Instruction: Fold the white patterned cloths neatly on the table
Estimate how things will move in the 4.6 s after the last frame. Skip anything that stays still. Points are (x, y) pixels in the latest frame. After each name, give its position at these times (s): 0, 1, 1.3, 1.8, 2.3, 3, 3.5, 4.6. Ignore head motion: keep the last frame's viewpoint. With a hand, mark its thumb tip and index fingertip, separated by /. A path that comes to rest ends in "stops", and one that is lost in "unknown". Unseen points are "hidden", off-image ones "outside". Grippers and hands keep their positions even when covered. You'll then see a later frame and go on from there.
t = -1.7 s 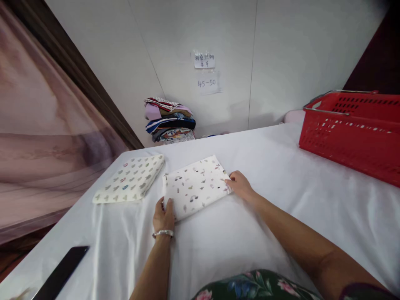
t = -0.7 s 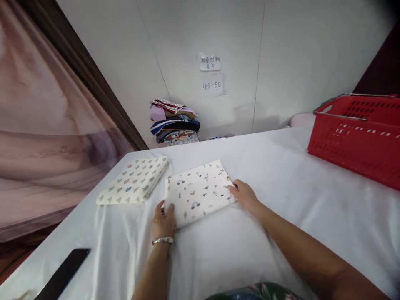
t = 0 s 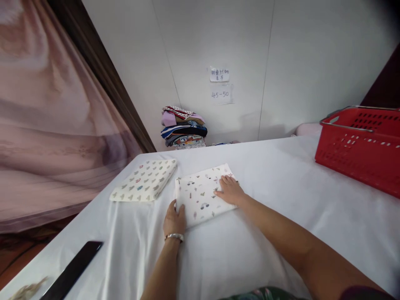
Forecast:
white cloth with small animal prints: (206, 193) (213, 193) (213, 193) (214, 195) (211, 194) (202, 154) (216, 198) (221, 204)
left hand: (182, 204)/(175, 200) (193, 188)/(185, 181) (189, 186)/(183, 182) (184, 182)/(177, 185) (184, 173)/(183, 176) (170, 156)/(168, 141) (187, 233)/(198, 217) (210, 223)/(214, 221)
right hand: (214, 192)/(218, 180) (216, 179)/(219, 170) (215, 178)/(219, 170) (216, 173)/(217, 166) (213, 177)/(211, 171) (226, 151)/(223, 148) (251, 215)/(233, 208) (248, 217)/(243, 218)

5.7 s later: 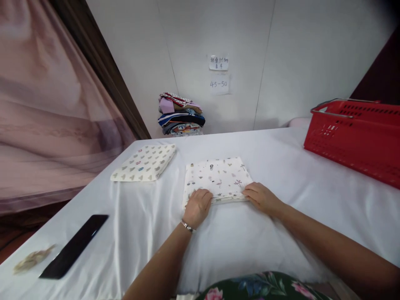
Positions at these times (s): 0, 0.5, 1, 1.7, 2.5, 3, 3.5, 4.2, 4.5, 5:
left hand: (211, 199)/(214, 198) (199, 198)/(199, 200) (194, 200)/(196, 202) (229, 204)/(230, 187) (231, 205)/(234, 190) (234, 208)/(238, 193) (234, 201)/(237, 190) (228, 195)/(230, 193) (205, 189)/(202, 183) (208, 189)/(204, 180)
right hand: (248, 197)/(242, 196) (249, 199)/(244, 197) (248, 199)/(243, 197) (248, 175)/(243, 175) (242, 163)/(244, 166) (244, 161)/(246, 165) (252, 183)/(258, 188) (254, 188)/(258, 190) (246, 197)/(246, 200) (243, 190)/(243, 195)

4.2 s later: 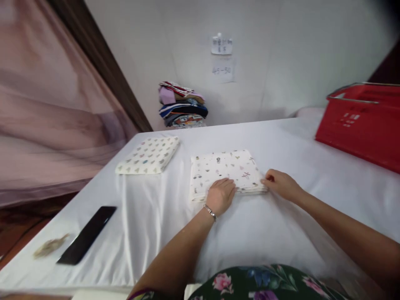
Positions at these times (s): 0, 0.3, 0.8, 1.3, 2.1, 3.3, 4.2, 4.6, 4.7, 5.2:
white cloth with small animal prints: (225, 173) (224, 173) (224, 173) (225, 174) (226, 173) (226, 180) stops
left hand: (234, 188)/(236, 186) (210, 181)/(206, 175) (213, 181)/(209, 172) (224, 188)/(221, 177) (208, 173)/(202, 166) (204, 175)/(196, 166) (206, 177)/(200, 170) (207, 177)/(199, 170) (207, 177)/(200, 170) (198, 176)/(189, 171)
right hand: (261, 180)/(265, 183) (253, 190)/(253, 192) (250, 183)/(250, 188) (232, 167)/(235, 158) (233, 166)/(236, 161) (246, 153)/(246, 153) (237, 154)/(236, 147) (231, 163)/(232, 154) (232, 162)/(232, 154) (255, 180)/(258, 167)

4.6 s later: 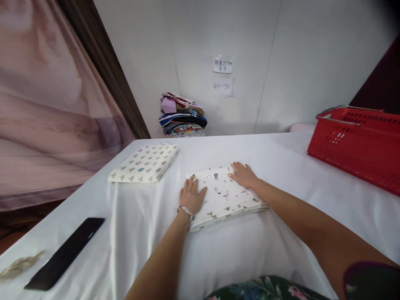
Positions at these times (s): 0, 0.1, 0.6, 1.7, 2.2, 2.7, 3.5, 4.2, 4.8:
left hand: (205, 188)/(198, 180) (205, 188)/(198, 180) (196, 187)/(187, 181) (214, 216)/(215, 216) (214, 218)/(216, 218) (210, 220)/(210, 220) (194, 230)/(195, 229) (223, 216)/(216, 198) (205, 198)/(199, 188)
right hand: (229, 174)/(230, 166) (230, 174)/(231, 165) (254, 193)/(256, 179) (251, 208)/(246, 209) (253, 209)/(251, 212) (253, 210)/(251, 211) (260, 213)/(255, 211) (252, 198)/(244, 192) (241, 189)/(237, 179)

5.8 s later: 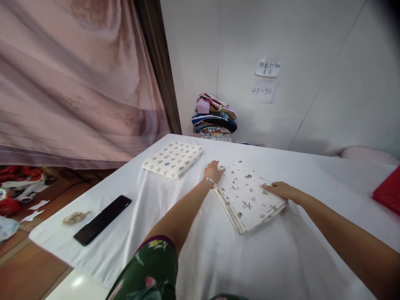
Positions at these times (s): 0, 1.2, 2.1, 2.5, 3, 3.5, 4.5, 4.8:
white cloth with small animal prints: (248, 194) (245, 201) (240, 208) (239, 207) (239, 208) (238, 208) (239, 207) (241, 204)
left hand: (223, 170)/(219, 162) (223, 193)/(219, 192) (222, 194)/(219, 190) (222, 194)/(219, 185) (222, 193)/(219, 184) (222, 193)/(219, 184) (222, 193)/(218, 185) (221, 193)/(217, 187)

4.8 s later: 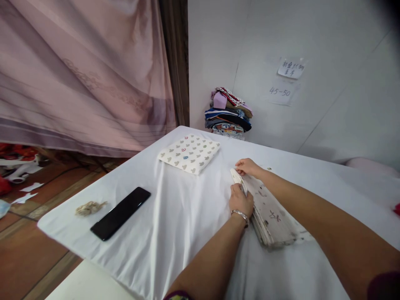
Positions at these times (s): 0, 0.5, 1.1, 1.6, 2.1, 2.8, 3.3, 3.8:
white cloth with small animal prints: (267, 207) (268, 204) (276, 199) (271, 202) (276, 201) (275, 202) (267, 196) (275, 202)
left hand: (247, 194)/(242, 186) (247, 193)/(242, 188) (244, 193)/(242, 188) (246, 191)/(235, 183) (246, 192)/(236, 186) (248, 189)/(245, 189) (251, 185)/(242, 188) (256, 188)/(253, 192)
right hand: (238, 169)/(235, 169) (240, 176)/(236, 174) (259, 219)/(250, 208) (293, 196)/(294, 188) (287, 190)/(284, 190) (293, 194)/(285, 189) (290, 190)/(285, 188) (294, 195)/(287, 191)

